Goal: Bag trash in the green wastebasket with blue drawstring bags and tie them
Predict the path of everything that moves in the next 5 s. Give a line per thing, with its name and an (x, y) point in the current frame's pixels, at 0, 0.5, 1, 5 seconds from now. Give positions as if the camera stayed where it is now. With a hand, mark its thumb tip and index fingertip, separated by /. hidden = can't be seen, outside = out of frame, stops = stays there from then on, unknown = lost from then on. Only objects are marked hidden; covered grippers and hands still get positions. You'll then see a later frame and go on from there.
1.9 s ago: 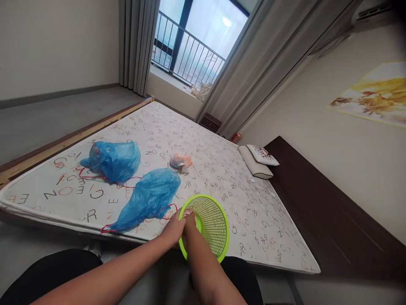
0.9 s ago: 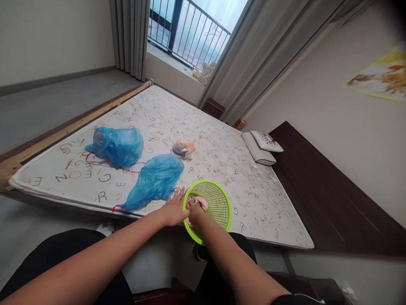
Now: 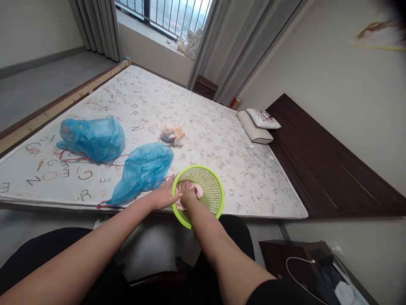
green mesh wastebasket: (199, 197) (198, 199) (200, 198) (227, 195)
pink towel: (192, 193) (191, 193) (192, 195) (136, 160)
blue drawstring bag: (143, 171) (143, 171) (143, 171) (194, 183)
left hand: (181, 195)/(180, 178) (181, 197)/(179, 178) (182, 194)/(185, 179) (200, 190)/(195, 194)
right hand: (182, 203)/(179, 188) (180, 201)/(179, 186) (181, 203)/(179, 186) (217, 173)/(212, 176)

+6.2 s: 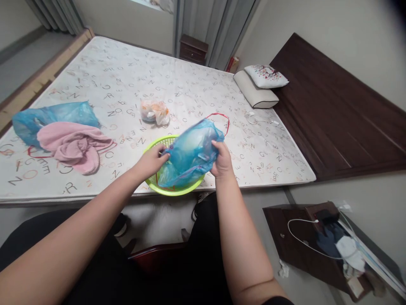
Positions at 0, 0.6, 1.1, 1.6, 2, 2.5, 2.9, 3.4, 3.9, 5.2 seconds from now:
green mesh wastebasket: (174, 167) (174, 167) (174, 167) (174, 167) (174, 167) (174, 167) (174, 167) (172, 175) (176, 179) (177, 158)
blue drawstring bag: (190, 154) (184, 154) (181, 161) (174, 152) (175, 161) (171, 173) (171, 168) (169, 179) (169, 181) (171, 162)
left hand: (169, 155)/(167, 156) (155, 139)/(158, 139) (159, 152)/(163, 143) (132, 137)/(135, 133) (146, 157)/(147, 164) (143, 164)/(145, 168) (141, 154)/(142, 145) (148, 153)/(147, 153) (155, 157)/(152, 160) (142, 161)/(148, 151)
right hand: (211, 142)/(209, 138) (211, 144)/(229, 125) (216, 145)/(213, 142) (221, 146)/(222, 143) (210, 160)/(205, 152) (219, 163)/(216, 157) (200, 159)/(200, 146) (201, 150)/(200, 151) (195, 149)/(196, 153) (203, 153)/(203, 155)

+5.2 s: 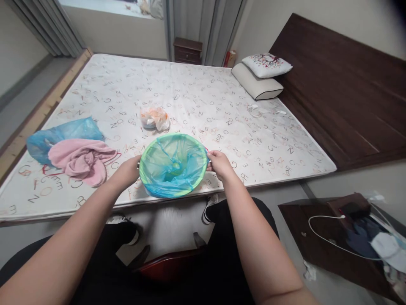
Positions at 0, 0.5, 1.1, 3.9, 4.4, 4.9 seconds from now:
green mesh wastebasket: (174, 166) (175, 166) (166, 162) (174, 161) (187, 163) (187, 163)
blue drawstring bag: (174, 168) (175, 168) (166, 163) (176, 163) (190, 171) (190, 171)
orange and white plastic bag: (155, 119) (155, 119) (155, 119) hidden (180, 142) (187, 150)
left hand: (145, 169)/(151, 159) (142, 173)/(146, 168) (176, 179)/(177, 174) unknown
right hand: (205, 155)/(205, 157) (209, 151)/(208, 151) (194, 153)/(194, 145) (201, 137)/(202, 132) (180, 150)/(180, 121) (189, 143)/(184, 132)

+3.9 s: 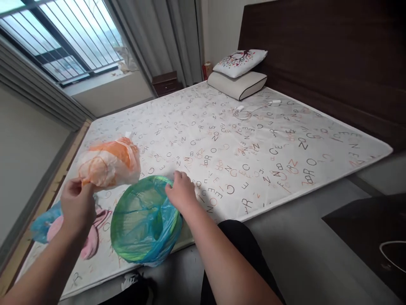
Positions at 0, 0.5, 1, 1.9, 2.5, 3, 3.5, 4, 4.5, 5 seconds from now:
green mesh wastebasket: (147, 220) (155, 224) (155, 224) (155, 224) (155, 224) (138, 248) (145, 229) (147, 227) (144, 199) (125, 205)
blue drawstring bag: (149, 222) (157, 237) (157, 237) (157, 237) (157, 237) (143, 248) (151, 230) (153, 225) (152, 196) (141, 199)
orange and white plastic bag: hidden (104, 234) (98, 258) (74, 269) (88, 254) (124, 260) (115, 220) stops
right hand: (167, 184)/(171, 175) (123, 228)/(120, 191) (136, 213)/(134, 197) (129, 215)/(134, 199) (133, 204)/(137, 195) (159, 192)/(163, 191) (163, 187)/(166, 191) (168, 195)/(173, 188) (173, 189)/(177, 183) (173, 178)/(176, 181)

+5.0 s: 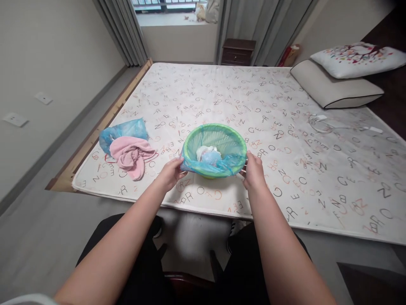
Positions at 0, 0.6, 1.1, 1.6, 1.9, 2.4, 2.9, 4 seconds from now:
blue drawstring bag: (214, 154) (208, 160) (199, 158) (207, 160) (207, 161) (209, 163) (208, 163) (215, 162)
left hand: (186, 158)/(185, 160) (189, 159)/(185, 150) (201, 169)/(200, 159) (196, 166)/(188, 146) (194, 170)/(187, 148) (200, 178)/(205, 165) (202, 181)/(208, 175) (184, 165)/(182, 147)
right hand: (247, 151)/(244, 155) (234, 157)/(239, 147) (223, 155)/(231, 148) (249, 147)/(246, 147) (244, 146)/(241, 150) (241, 150)/(242, 146) (243, 147)/(237, 153) (256, 150)/(259, 149)

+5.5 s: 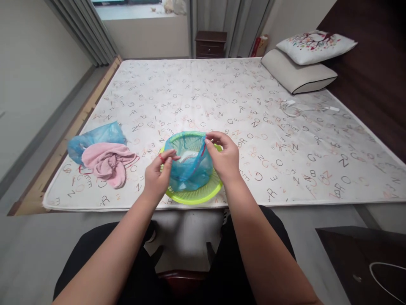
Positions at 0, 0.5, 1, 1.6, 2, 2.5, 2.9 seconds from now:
blue drawstring bag: (188, 163) (182, 171) (185, 183) (189, 151) (185, 165) (187, 171) (187, 165)
left hand: (171, 159)/(174, 151) (181, 161)/(178, 146) (195, 183)/(191, 189) (133, 142)/(142, 138) (181, 156)/(182, 141) (195, 166)/(193, 159) (179, 162)/(181, 159)
right hand: (207, 141)/(205, 135) (197, 148)/(196, 141) (185, 170)/(180, 168) (222, 127)/(222, 123) (187, 148)/(187, 142) (187, 157)/(177, 152) (212, 139)/(209, 129)

